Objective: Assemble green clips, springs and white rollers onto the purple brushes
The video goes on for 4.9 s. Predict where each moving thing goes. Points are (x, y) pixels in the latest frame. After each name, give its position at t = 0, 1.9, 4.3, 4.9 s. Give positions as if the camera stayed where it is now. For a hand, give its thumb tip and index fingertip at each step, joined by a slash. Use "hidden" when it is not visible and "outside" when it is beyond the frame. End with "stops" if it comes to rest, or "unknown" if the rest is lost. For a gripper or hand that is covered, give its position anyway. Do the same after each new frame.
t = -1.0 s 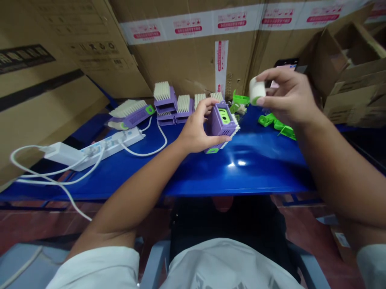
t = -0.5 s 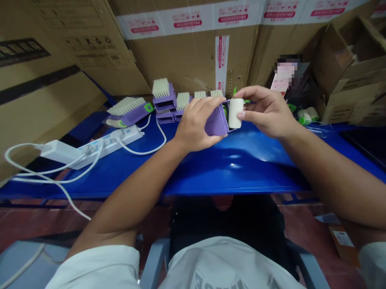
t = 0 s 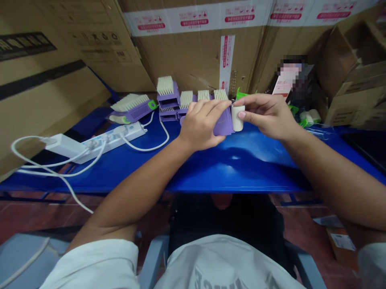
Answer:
purple brush with white bristles: (221, 121) (217, 122) (125, 90) (125, 92)
white roller with green ends: (238, 117) (216, 99) hidden hidden
left hand: (221, 129)/(230, 102) (222, 124)/(214, 85) (131, 98)/(111, 93) (118, 83)/(93, 89)
right hand: (237, 117)/(234, 106) (257, 105)/(257, 100) (240, 104)/(243, 103) (239, 104)/(242, 105)

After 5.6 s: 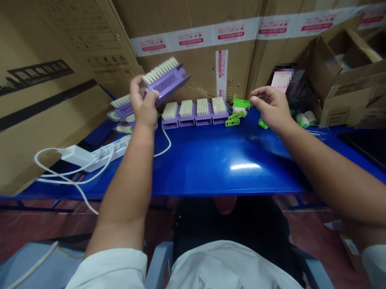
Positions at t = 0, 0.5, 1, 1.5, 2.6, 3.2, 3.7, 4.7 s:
purple brush with white bristles: (165, 80) (218, 142) (218, 144) (214, 142) (204, 133) (204, 118) (212, 117) (209, 110)
green end clip: (264, 123) (264, 121) (265, 119) (266, 121) (241, 139) (235, 124) (241, 119) (222, 133)
left hand: (161, 87)/(149, 75) (198, 151)/(217, 131) (212, 155)/(219, 135) (201, 155)/(210, 124) (194, 142)/(200, 128) (197, 135)/(198, 107) (205, 138)/(205, 106) (197, 128)/(193, 84)
right hand: (247, 101)/(247, 97) (244, 117)/(237, 107) (260, 131)/(261, 121) (265, 127)/(258, 128) (240, 154)/(228, 130) (232, 139)/(225, 116) (225, 135)/(224, 103) (229, 112)/(231, 88)

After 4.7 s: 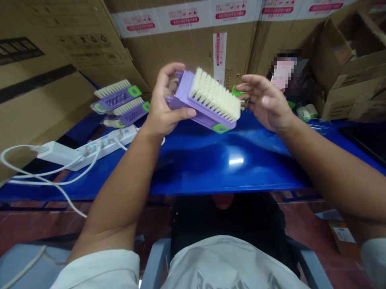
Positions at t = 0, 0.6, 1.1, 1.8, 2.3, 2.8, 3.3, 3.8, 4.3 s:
purple brush with white bristles: (206, 100) (209, 132) (204, 117) (209, 130) (212, 123) (205, 116) (207, 117) (213, 117) (211, 118)
green end clip: (221, 128) (191, 148) (191, 147) (192, 147) (196, 144) (201, 140) (203, 140) (206, 142) hidden
green plate with spring: hidden (234, 111) (284, 85) (236, 121) hidden hidden hidden (215, 112) (218, 115)
left hand: (193, 121)/(188, 70) (212, 151)/(221, 116) (209, 136)/(208, 103) (215, 149)/(221, 114) (221, 145)/(222, 106) (211, 116)/(208, 93) (216, 126)/(205, 110) (222, 136)/(211, 89) (220, 136)/(215, 100)
right hand: (229, 103)/(230, 77) (237, 111)/(235, 110) (279, 73)/(278, 77) (236, 124)/(230, 106) (221, 134)/(223, 112) (254, 79)/(264, 78) (271, 93)/(265, 89) (234, 112)/(236, 108) unknown

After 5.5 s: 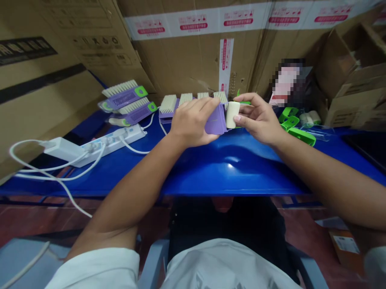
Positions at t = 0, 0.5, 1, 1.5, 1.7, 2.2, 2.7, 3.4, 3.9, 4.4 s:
purple brush with white bristles: (216, 120) (217, 121) (219, 123) (219, 124) (219, 125) (222, 128) (202, 112) (211, 134) (213, 141) (213, 148)
white roller with green ends: (233, 115) (226, 121) (231, 121) (233, 123) (234, 124) (246, 126) (200, 73) (227, 108) (233, 118) (237, 125)
green end clip: hidden hidden hidden hidden hidden hidden (190, 137) (189, 145) (191, 149) (192, 154)
clear plastic cover: hidden hidden hidden hidden hidden hidden hidden hidden (272, 88) (238, 121)
left hand: (214, 129)/(219, 101) (213, 130)/(221, 106) (216, 132)/(223, 106) (217, 133)/(224, 108) (218, 134)/(225, 110) (222, 138)/(227, 110) (189, 86)/(212, 91) (209, 102)/(220, 122) (220, 112)/(222, 132) (233, 122)/(227, 141)
right hand: (232, 121)/(234, 103) (226, 120)/(231, 112) (226, 124)/(231, 111) (226, 126)/(231, 114) (226, 128)/(230, 110) (237, 112)/(237, 111) (274, 93)/(270, 87) (268, 114)/(270, 104) (268, 85)/(267, 76) (229, 141)/(222, 122)

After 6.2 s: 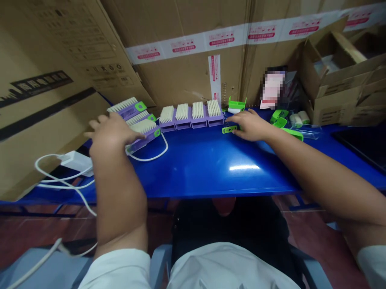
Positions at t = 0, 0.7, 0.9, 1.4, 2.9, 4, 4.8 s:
purple brush with white bristles: (214, 112) (216, 115) (218, 127) (213, 133) (208, 116) (212, 115) (208, 130)
green end clip: (237, 104) (237, 104) (237, 104) (238, 103) (240, 115) (239, 122) hidden
left hand: (153, 127)/(123, 113) (219, 129)/(221, 118) (222, 132)/(213, 116) (207, 149)/(204, 120) (200, 123)/(200, 111) (206, 126)/(197, 106) (212, 143)/(207, 115)
right hand: (233, 131)/(225, 123) (235, 132)/(236, 130) (236, 122)/(238, 122) (243, 111)/(242, 97) (231, 129)/(229, 107) (223, 136)/(221, 109) (231, 139)/(226, 131)

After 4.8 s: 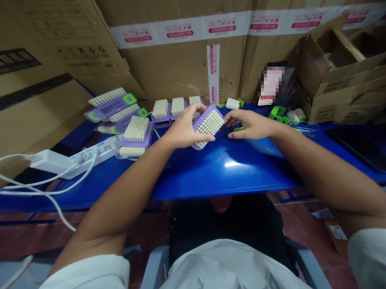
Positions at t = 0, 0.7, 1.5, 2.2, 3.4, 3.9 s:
purple brush with white bristles: (208, 126) (211, 130) (214, 131) (209, 130) (208, 133) (209, 134)
white roller with green ends: (233, 104) (233, 104) (233, 104) (233, 104) (226, 114) (225, 119)
green plate with spring: (239, 129) (254, 103) (224, 114) (216, 113) hidden hidden
left hand: (212, 140)/(205, 110) (208, 146)/(211, 113) (214, 150)/(216, 114) (215, 146)/(212, 112) (212, 148)/(214, 110) (212, 145)/(214, 113)
right hand: (231, 136)/(226, 128) (250, 95)/(251, 106) (219, 125)/(213, 115) (213, 136)/(207, 107) (223, 123)/(220, 108) (223, 130)/(214, 117)

